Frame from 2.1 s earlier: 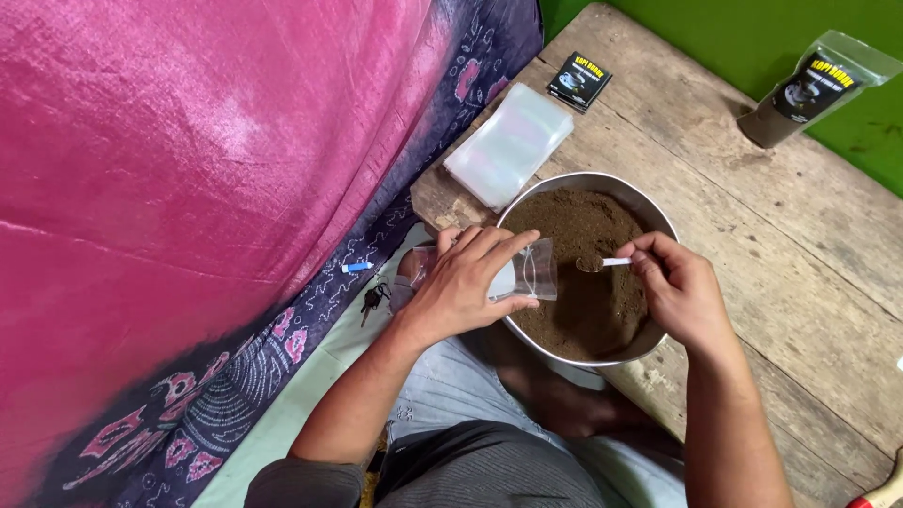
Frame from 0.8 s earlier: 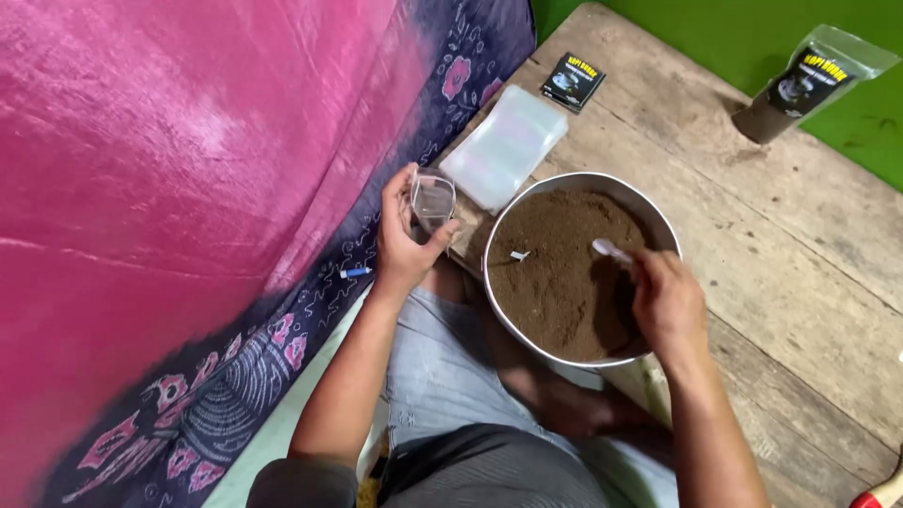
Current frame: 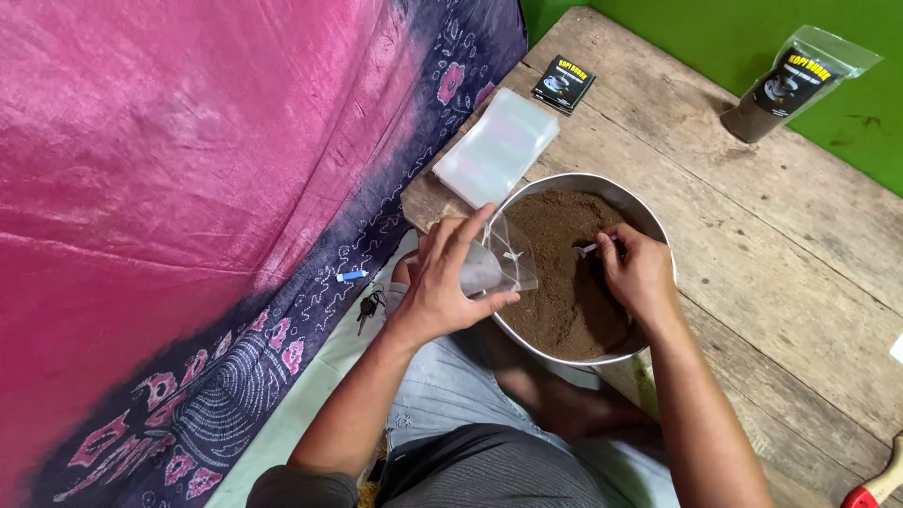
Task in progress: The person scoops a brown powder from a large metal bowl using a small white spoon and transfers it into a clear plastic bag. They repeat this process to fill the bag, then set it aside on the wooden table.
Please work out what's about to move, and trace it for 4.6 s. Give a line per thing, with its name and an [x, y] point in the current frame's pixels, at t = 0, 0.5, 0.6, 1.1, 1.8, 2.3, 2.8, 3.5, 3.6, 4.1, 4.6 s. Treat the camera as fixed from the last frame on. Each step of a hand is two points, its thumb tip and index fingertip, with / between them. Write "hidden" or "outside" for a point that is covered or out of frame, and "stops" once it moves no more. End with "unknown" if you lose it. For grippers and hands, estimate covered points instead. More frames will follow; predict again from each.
small white plastic spoon: [590, 248] [599, 246] [600, 246] [595, 246] [603, 245] [563, 254] [602, 269] [619, 254] [628, 245] [611, 263] [611, 259]
clear plastic pouch with black label: [497, 264] [504, 268] [508, 269] [509, 270] [515, 273] [519, 275] [433, 203] [456, 224] [462, 232] [492, 259] [502, 266]
left hand: [519, 300]/[485, 204] [521, 306]/[504, 216] [522, 307]/[507, 218] [525, 308]/[509, 221] [530, 310]/[518, 219] [534, 312]/[524, 222] [468, 218]/[415, 162] [484, 246]/[441, 168] [498, 264]/[452, 175] [517, 293]/[483, 204] [523, 302]/[503, 212]
right hand: [601, 241]/[598, 242] [612, 237]/[613, 225] [613, 237]/[613, 224] [609, 240]/[605, 225] [625, 232]/[618, 218] [592, 248]/[590, 225] [635, 266]/[637, 246] [641, 256]/[638, 244] [643, 248]/[640, 238] [626, 261]/[622, 245] [642, 250]/[635, 234]

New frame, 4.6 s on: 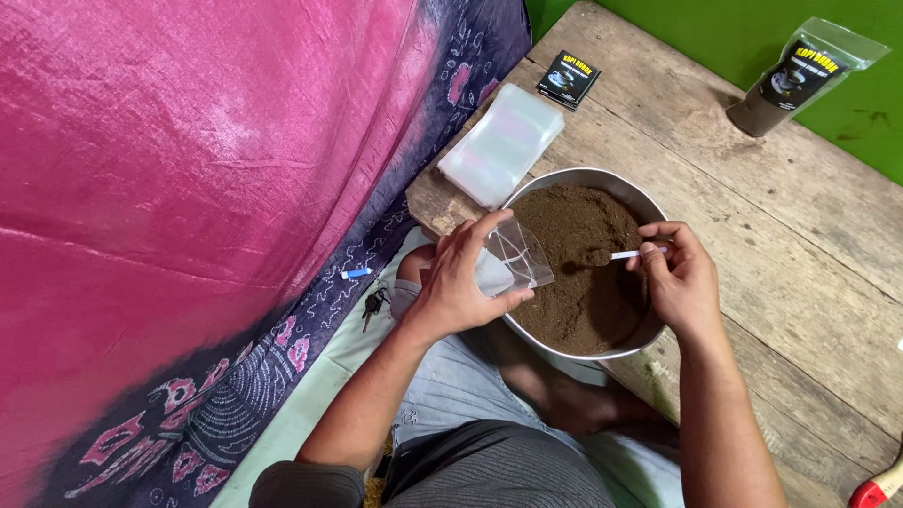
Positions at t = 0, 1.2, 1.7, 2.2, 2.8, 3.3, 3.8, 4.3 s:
small white plastic spoon: [618, 255] [606, 279] [607, 282] [608, 280] [598, 252] [602, 251] stops
clear plastic pouch with black label: [509, 262] [438, 198] [447, 196] [454, 191] [450, 205] [529, 205] [610, 110] [646, 121]
left hand: [530, 298]/[510, 208] [470, 208]/[411, 163] [474, 207]/[412, 154] [498, 208]/[419, 153] [499, 229]/[417, 166] [565, 229]/[493, 136] [556, 136]/[546, 69] [506, 265]/[497, 237]
right hand: [648, 247]/[642, 231] [634, 281]/[629, 264] [632, 280]/[626, 267] [634, 282]/[628, 269] [621, 247]/[628, 245] [572, 206]/[563, 196] [665, 115]/[661, 120] [682, 125]/[694, 112]

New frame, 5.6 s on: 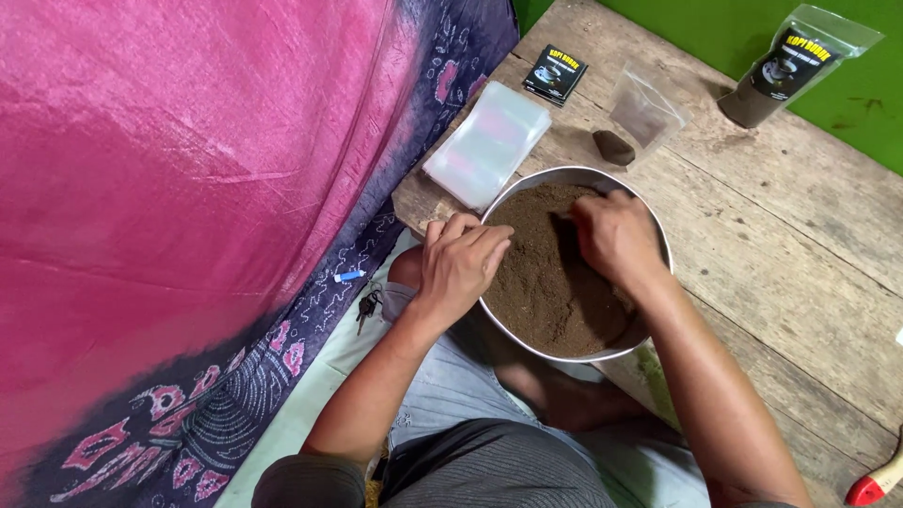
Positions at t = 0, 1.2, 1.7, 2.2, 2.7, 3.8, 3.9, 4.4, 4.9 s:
small white plastic spoon: hidden [598, 276] [599, 275] [583, 302] [589, 248] [586, 231] [581, 239] [556, 277] [574, 295]
left hand: [506, 242]/[508, 232] [507, 253]/[506, 252] [500, 270]/[498, 264] [511, 238]/[506, 236] [503, 233]/[500, 231] [499, 226]/[503, 226] [501, 227]/[505, 226] stops
right hand: [582, 225]/[582, 226] [613, 292]/[615, 283] [615, 288]/[614, 281] [608, 315]/[611, 314] [597, 255]/[610, 256] [607, 254]/[611, 263] [581, 276]/[590, 287] [576, 283]/[584, 288] [598, 297]/[599, 309]

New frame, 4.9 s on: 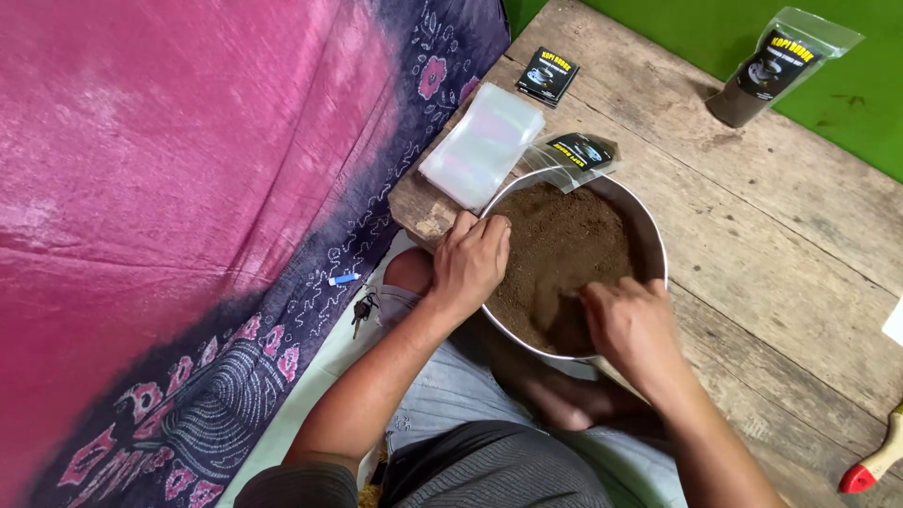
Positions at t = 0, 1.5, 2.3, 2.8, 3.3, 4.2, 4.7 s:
small white plastic spoon: [574, 295] hidden hidden [527, 315] [510, 307] [583, 253] [565, 230]
right hand: [597, 297]/[599, 308] [591, 325]/[598, 320] [566, 322]/[574, 316] [545, 308]/[560, 308] [534, 290]/[544, 296] [597, 253]/[616, 260] [590, 234]/[588, 238]

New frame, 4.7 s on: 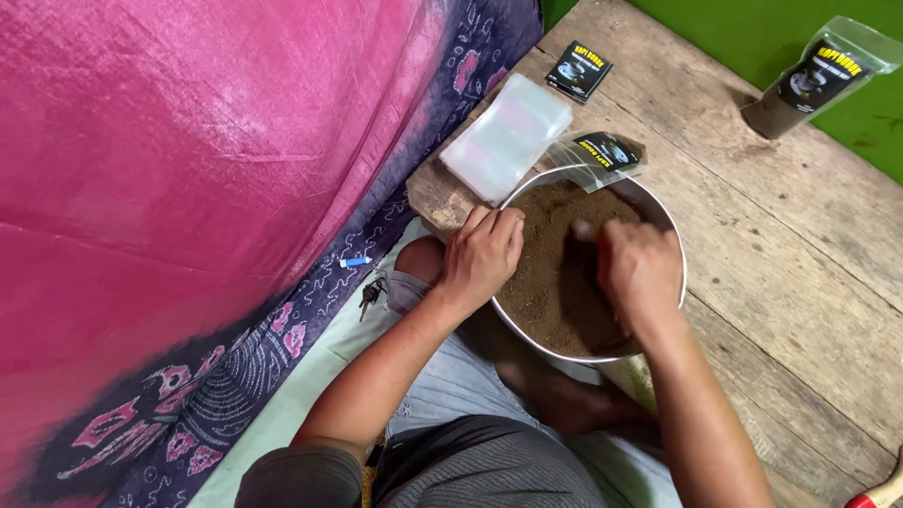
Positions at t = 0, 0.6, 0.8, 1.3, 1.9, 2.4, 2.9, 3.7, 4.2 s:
small white plastic spoon: [584, 231] [586, 284] [601, 293] [604, 286] [600, 276] [576, 255] [553, 267] hidden hidden
left hand: [516, 223]/[519, 221] [521, 228]/[523, 223] [521, 238]/[519, 237] [531, 256]/[531, 254] [534, 273]/[532, 266] [521, 240]/[523, 234] stops
right hand: [610, 238]/[607, 241] [597, 288]/[603, 287] [613, 301]/[615, 292] [615, 296]/[609, 293] [619, 292]/[609, 283] [592, 274]/[588, 270] [584, 279]/[569, 267] [587, 317]/[591, 320] [589, 279]/[598, 280]

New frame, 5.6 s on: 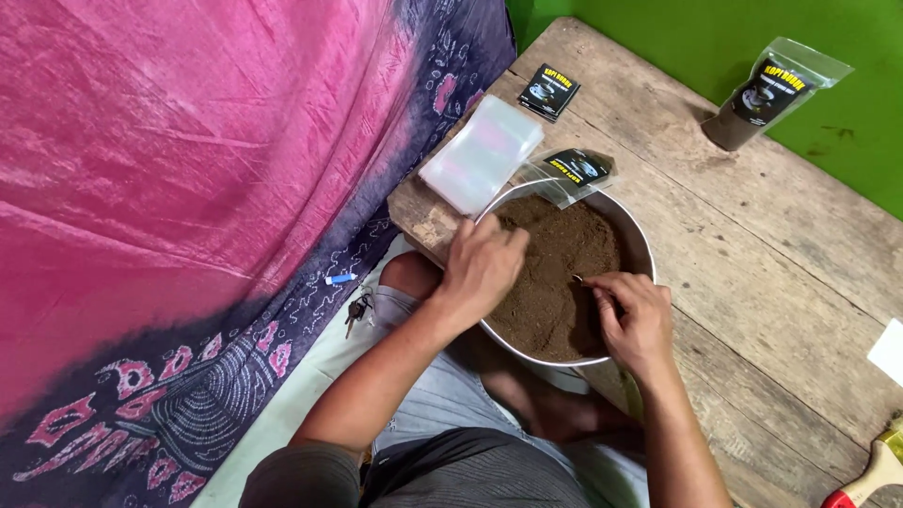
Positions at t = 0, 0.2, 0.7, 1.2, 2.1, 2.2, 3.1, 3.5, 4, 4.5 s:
small white plastic spoon: [581, 279] [582, 281] [577, 282] hidden hidden hidden [573, 254] [525, 297] [590, 211] [564, 210]
left hand: [516, 249]/[516, 249] [519, 272]/[518, 267] [521, 265]/[522, 264] [502, 240]/[505, 234] stops
right hand: [594, 294]/[587, 285] [596, 294]/[588, 286] [590, 294]/[583, 287] [584, 283]/[581, 276] [572, 309]/[569, 304] [593, 306]/[595, 304] [580, 265]/[599, 272] [546, 287]/[555, 295] [611, 226]/[616, 225] [582, 223]/[580, 224]

